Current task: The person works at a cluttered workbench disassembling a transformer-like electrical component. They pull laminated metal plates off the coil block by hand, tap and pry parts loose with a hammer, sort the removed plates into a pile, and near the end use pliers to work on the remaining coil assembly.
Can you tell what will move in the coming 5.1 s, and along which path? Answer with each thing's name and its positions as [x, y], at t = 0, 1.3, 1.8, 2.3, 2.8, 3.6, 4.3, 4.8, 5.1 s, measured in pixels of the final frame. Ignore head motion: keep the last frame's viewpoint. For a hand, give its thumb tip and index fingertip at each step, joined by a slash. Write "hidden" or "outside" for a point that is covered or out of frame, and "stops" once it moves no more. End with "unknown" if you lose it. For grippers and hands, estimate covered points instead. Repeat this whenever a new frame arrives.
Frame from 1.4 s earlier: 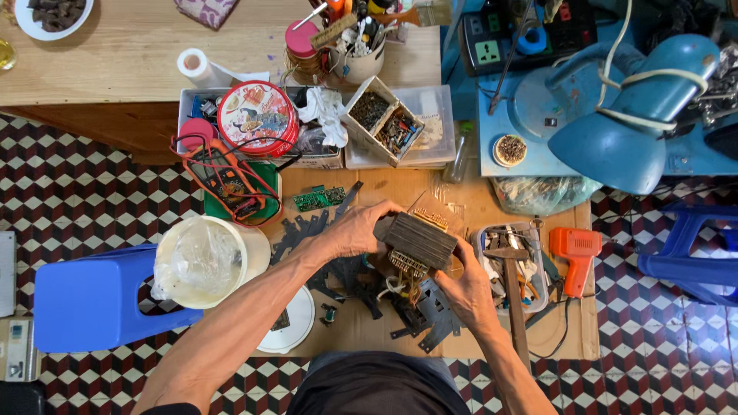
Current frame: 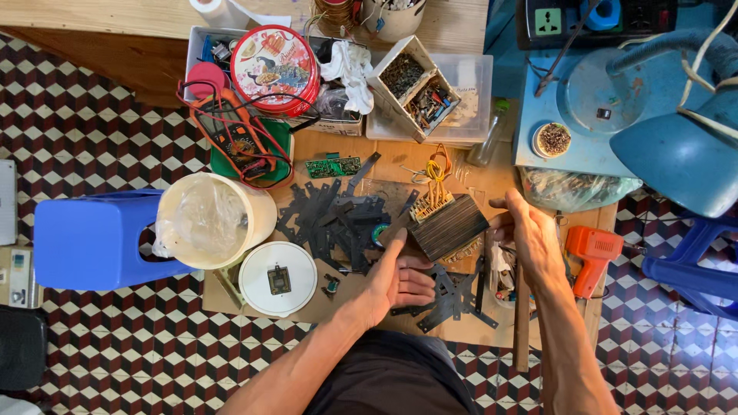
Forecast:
dark E-shaped metal lamination plate: hidden hidden hidden hidden hidden [448, 287] [475, 329] [469, 322] [474, 321]
left hand: [401, 235]/[425, 265] [415, 255]/[410, 215] [400, 251]/[415, 210] [317, 240]/[313, 226] [349, 221]/[331, 199] [347, 309]/[345, 298] [430, 313]/[431, 285] [449, 339]/[456, 328] [447, 331]/[456, 318]
right hand: [513, 193]/[491, 205] [481, 249]/[474, 196] [462, 276]/[476, 223] [484, 282]/[512, 234] [469, 354]/[497, 323] [443, 289]/[458, 282] [516, 333]/[506, 331] [499, 344]/[496, 326] [504, 331]/[495, 316]

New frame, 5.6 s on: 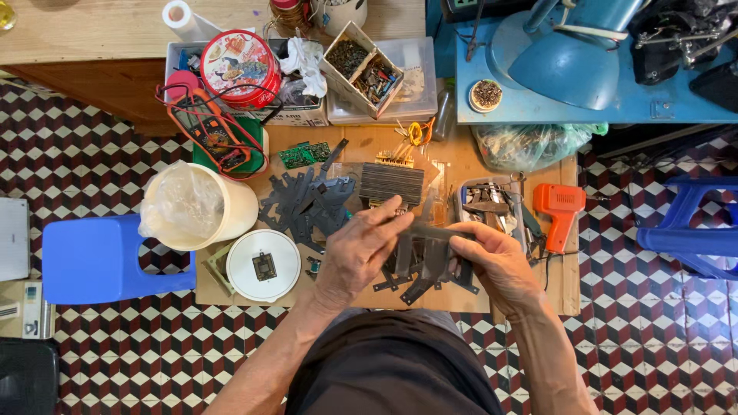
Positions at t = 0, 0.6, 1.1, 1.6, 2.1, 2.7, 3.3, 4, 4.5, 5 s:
transformer with laminated core and yellow wires: [391, 184] [392, 188] [396, 197] stops
dark E-shaped metal lamination plate: [434, 242] [492, 217] [466, 175] [450, 185] [452, 181] [435, 166] [406, 172] [402, 173] [400, 178] [405, 185]
left hand: [400, 239]/[408, 215] [380, 214]/[370, 162] [372, 235]/[381, 170] [387, 233]/[382, 172] [386, 233]/[381, 170] [380, 228]/[381, 173] [380, 232]/[378, 177] [386, 233]/[376, 182] stops
right hand: [458, 240]/[445, 234] [514, 236]/[512, 215] [485, 192]/[487, 177] [466, 200]/[467, 184] [468, 196]/[469, 181] [455, 183]/[456, 167] [426, 181]/[423, 165] [423, 182]/[419, 166] [424, 185]/[420, 171] [434, 193]/[426, 175]

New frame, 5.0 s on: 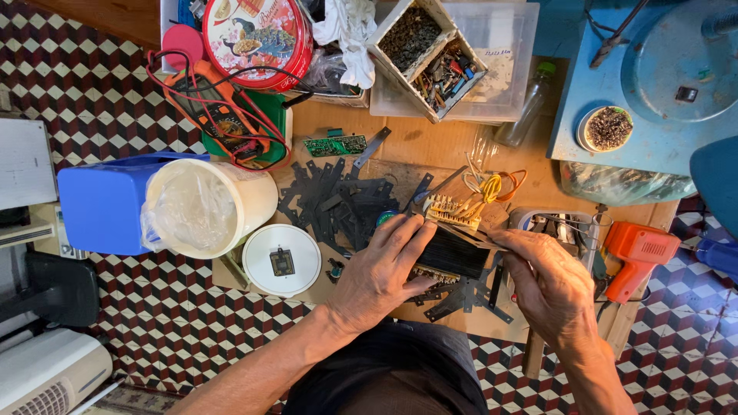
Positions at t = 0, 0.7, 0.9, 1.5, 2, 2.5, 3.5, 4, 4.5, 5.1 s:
dark E-shaped metal lamination plate: [467, 236] [462, 244] [456, 245] [454, 247] [464, 237] [458, 236] [458, 240] [463, 229] stops
left hand: [432, 289]/[432, 227] [428, 288]/[429, 228] [432, 289]/[422, 247] [431, 293]/[414, 257] [430, 288]/[415, 260] [431, 284]/[416, 250] stops
right hand: [506, 255]/[501, 233] [503, 264]/[496, 243] [497, 263]/[490, 243] [494, 264]/[486, 243] [499, 255]/[496, 237] [499, 259]/[492, 237] [496, 259]/[489, 237] [495, 252]/[494, 234] stops

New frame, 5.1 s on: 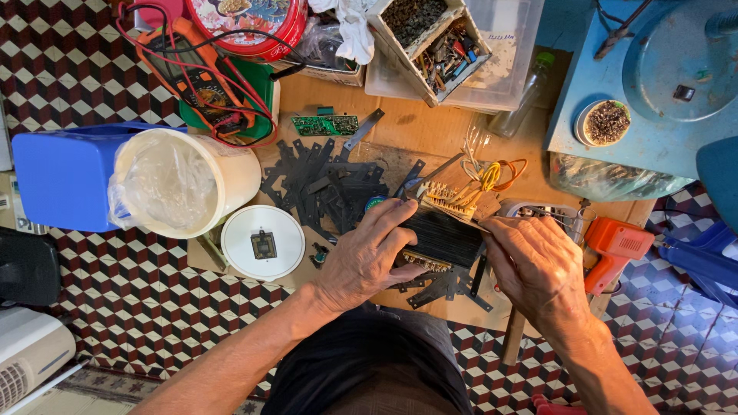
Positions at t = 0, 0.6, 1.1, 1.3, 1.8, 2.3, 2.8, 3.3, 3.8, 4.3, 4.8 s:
transformer with laminated core and yellow wires: [443, 235] [440, 237] [437, 234] [443, 238] [509, 288] stops
dark E-shaped metal lamination plate: [457, 216] [454, 215] [452, 208] [478, 204] [453, 312] [376, 268] [278, 196] [323, 203] [431, 267] [407, 304] [471, 308]
left hand: [421, 272]/[409, 241] [421, 271]/[408, 237] [422, 274]/[409, 236] [421, 275]/[412, 235] [437, 333]/[429, 278] [338, 259]/[352, 254] [255, 231]/[250, 214] [307, 240]/[300, 227] [395, 277]/[403, 266] [369, 287]/[373, 273] [411, 271]/[407, 242]
right hand: [487, 242]/[488, 223] [487, 241]/[487, 221] [480, 233]/[477, 213] [499, 227]/[499, 208] [463, 346]/[454, 331] [543, 318]/[525, 311] [564, 308]/[548, 314] [526, 304]/[511, 313] [503, 306]/[486, 323] [445, 336]/[430, 324] [491, 327]/[479, 305]

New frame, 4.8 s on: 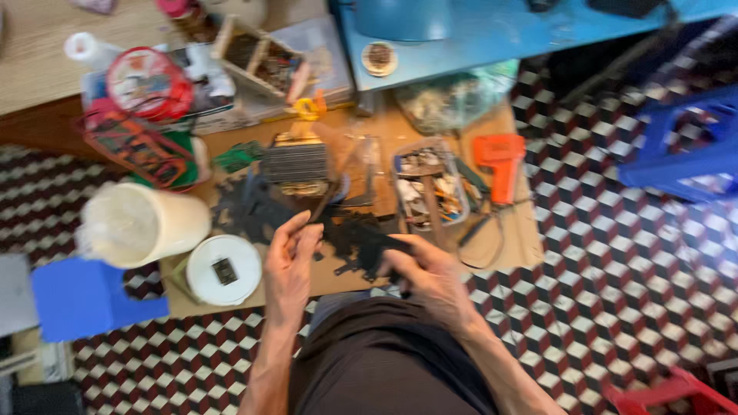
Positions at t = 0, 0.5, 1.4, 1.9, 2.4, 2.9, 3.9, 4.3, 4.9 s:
dark E-shaped metal lamination plate: [375, 249] [468, 236] [407, 184] [348, 169] [335, 172] [332, 176] [331, 178] [331, 178] [326, 171]
left hand: [313, 234]/[309, 217] [328, 186]/[285, 166] [354, 202]/[297, 137] [326, 187]/[293, 165] [316, 172]/[305, 171] [316, 174]/[295, 176] [319, 177]/[300, 174] [319, 178]/[304, 177] [321, 179]/[309, 175]
right hand: [394, 257]/[384, 247] [480, 250]/[483, 240] [419, 206]/[418, 188] [367, 189]/[364, 173] [356, 197]/[352, 178] [353, 198]/[350, 181] [356, 197]/[352, 183] [355, 198]/[352, 184] [352, 191]/[347, 174]

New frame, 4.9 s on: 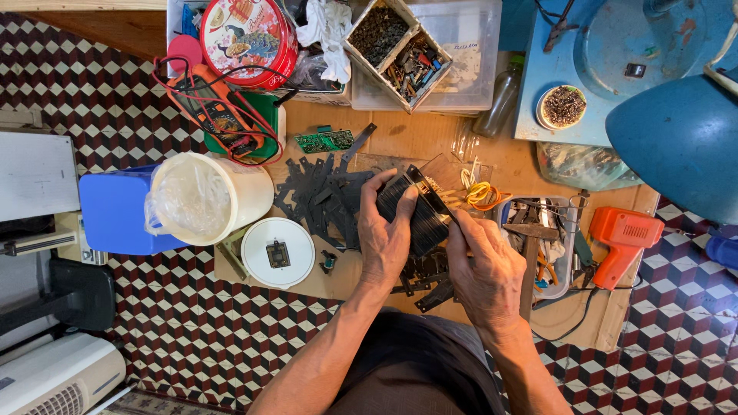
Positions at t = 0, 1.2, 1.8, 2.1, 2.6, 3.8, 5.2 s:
transformer with laminated core and yellow wires: [416, 214] [414, 223] [416, 224] [418, 224] [419, 226] [413, 238] [408, 247]
dark E-shaped metal lamination plate: [429, 195] [429, 191] [422, 182] [424, 189] [426, 196] [423, 214] [410, 231]
left hand: [414, 193]/[396, 177] [403, 191]/[403, 178] [408, 193]/[408, 173] [410, 193]/[410, 173] [410, 195]/[411, 177] [402, 209]/[405, 193] [396, 217]/[398, 202]
right hand: [453, 228]/[457, 210] [450, 220]/[451, 198] [446, 210]/[444, 188] [446, 224]/[444, 197] [449, 232]/[448, 204] [445, 239]/[445, 220] [430, 271]/[431, 242]

